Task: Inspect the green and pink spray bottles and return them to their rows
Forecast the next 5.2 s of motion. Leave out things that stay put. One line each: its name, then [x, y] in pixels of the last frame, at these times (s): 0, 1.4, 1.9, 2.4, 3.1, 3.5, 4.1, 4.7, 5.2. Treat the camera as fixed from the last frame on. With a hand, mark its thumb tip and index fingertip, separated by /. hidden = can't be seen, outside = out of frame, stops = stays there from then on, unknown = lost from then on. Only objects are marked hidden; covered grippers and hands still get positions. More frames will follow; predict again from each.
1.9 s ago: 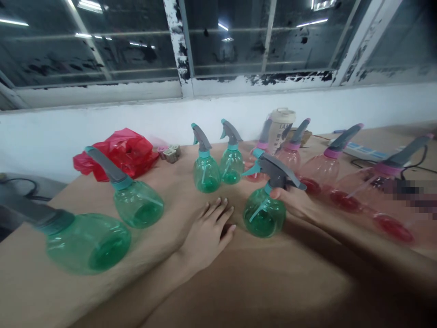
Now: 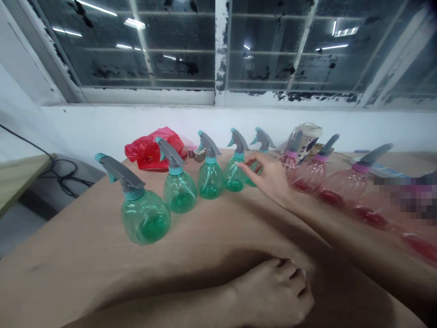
green spray bottle: [236, 170] [285, 203] [294, 199] [301, 198] [303, 201] stops
left hand: [305, 309]/[305, 293] [315, 288]/[320, 278] [278, 249]/[282, 232] [266, 230]/[264, 212] stops
right hand: [238, 164]/[243, 166] [283, 187]/[282, 159] [293, 175]/[282, 164] [298, 173]/[288, 168] [301, 173]/[292, 168] [297, 176]/[288, 171] [300, 175]/[290, 171] [299, 176]/[288, 172] [301, 176]/[292, 171]

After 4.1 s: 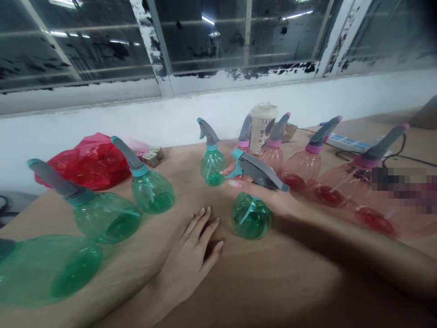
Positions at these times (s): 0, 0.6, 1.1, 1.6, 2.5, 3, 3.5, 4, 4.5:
green spray bottle: [252, 208] [252, 208] [250, 208] [253, 207] [251, 211] [252, 213] [255, 212] [244, 209] [193, 185]
left hand: [220, 245]/[219, 222] [221, 245]/[220, 223] [222, 245]/[219, 222] [221, 244]/[219, 221] [221, 244]/[220, 222] [222, 244]/[219, 222] [221, 245]/[219, 223] [228, 266]/[230, 249] [239, 288]/[237, 278]
right hand: [232, 185]/[228, 178] [232, 186]/[227, 178] [233, 186]/[229, 178] [230, 182]/[229, 180] [231, 189]/[226, 182] [232, 192]/[224, 181] [251, 230]/[246, 186] [241, 227]/[247, 199] [177, 199]/[196, 172]

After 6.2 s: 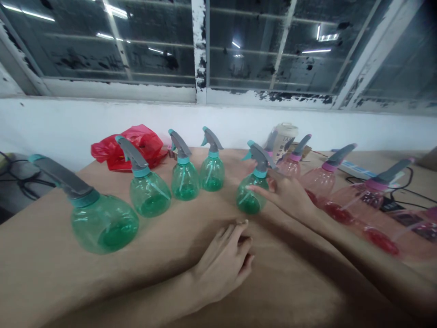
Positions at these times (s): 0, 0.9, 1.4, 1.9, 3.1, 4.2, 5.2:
green spray bottle: [253, 189] [269, 197] [267, 192] [271, 194] stops
left hand: [250, 256]/[252, 245] [249, 250]/[249, 237] [248, 248]/[251, 228] [247, 247]/[251, 226] [249, 247]/[252, 231] stops
right hand: [251, 186]/[262, 181] [261, 170]/[258, 163] [258, 170]/[251, 163] [259, 169]/[256, 170] [262, 170]/[259, 175] [263, 170]/[260, 177] [264, 173]/[259, 178]

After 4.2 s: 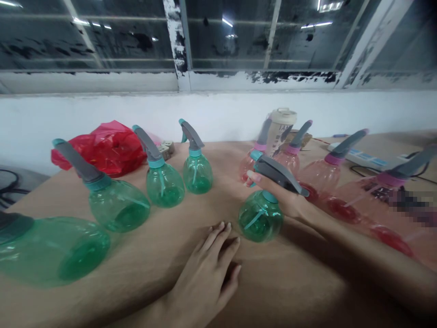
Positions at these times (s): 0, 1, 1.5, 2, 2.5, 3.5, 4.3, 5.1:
green spray bottle: [262, 209] [261, 209] [260, 208] [261, 210] [258, 209] [226, 165] [227, 161] [227, 161]
pink spray bottle: [253, 160] [253, 160] [253, 160] [253, 160] [253, 160] [253, 160] [258, 165] [260, 234]
right hand: [250, 175]/[248, 182] [251, 179]/[246, 184] [249, 181]/[240, 170] [250, 179]/[247, 182] [248, 214]/[244, 176] [216, 161]/[234, 152] [254, 154]/[269, 147] [234, 224]/[252, 210]

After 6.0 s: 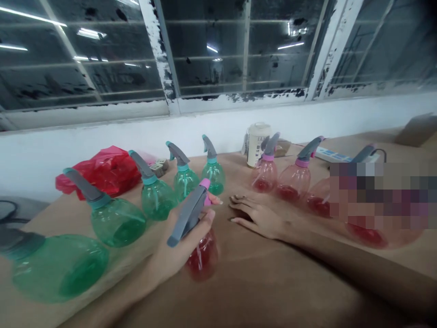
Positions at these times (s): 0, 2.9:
pink spray bottle: [200, 243] [196, 232]
left hand: [214, 211]/[219, 196] [215, 215]/[208, 225]
right hand: [236, 222]/[230, 207] [237, 233]/[231, 211]

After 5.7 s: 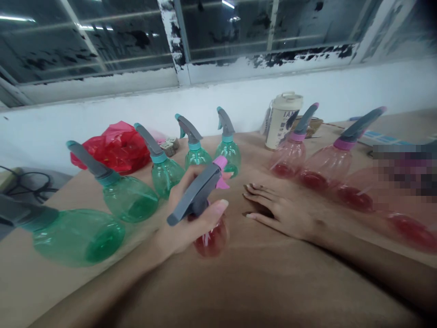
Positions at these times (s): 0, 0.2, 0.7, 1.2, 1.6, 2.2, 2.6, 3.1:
pink spray bottle: [210, 227] [216, 226] [254, 189] [258, 159] [259, 149] [267, 146] stops
pink spray bottle: [290, 154] [290, 154] [290, 154] [290, 154] [290, 154] [290, 154] [290, 154] [287, 166]
left hand: [226, 201]/[222, 186] [224, 194]/[223, 176] [255, 155]/[255, 150] [264, 129]/[266, 123] [269, 120]/[266, 114] [264, 159]/[259, 139] [298, 155]/[292, 140] [307, 161]/[283, 145]
right hand: [251, 218]/[245, 196] [251, 218]/[244, 196] [271, 214]/[262, 194] [280, 208]/[272, 195] [281, 207]/[273, 195] [282, 210]/[272, 196] [282, 209]/[273, 195] [358, 173]/[360, 168]

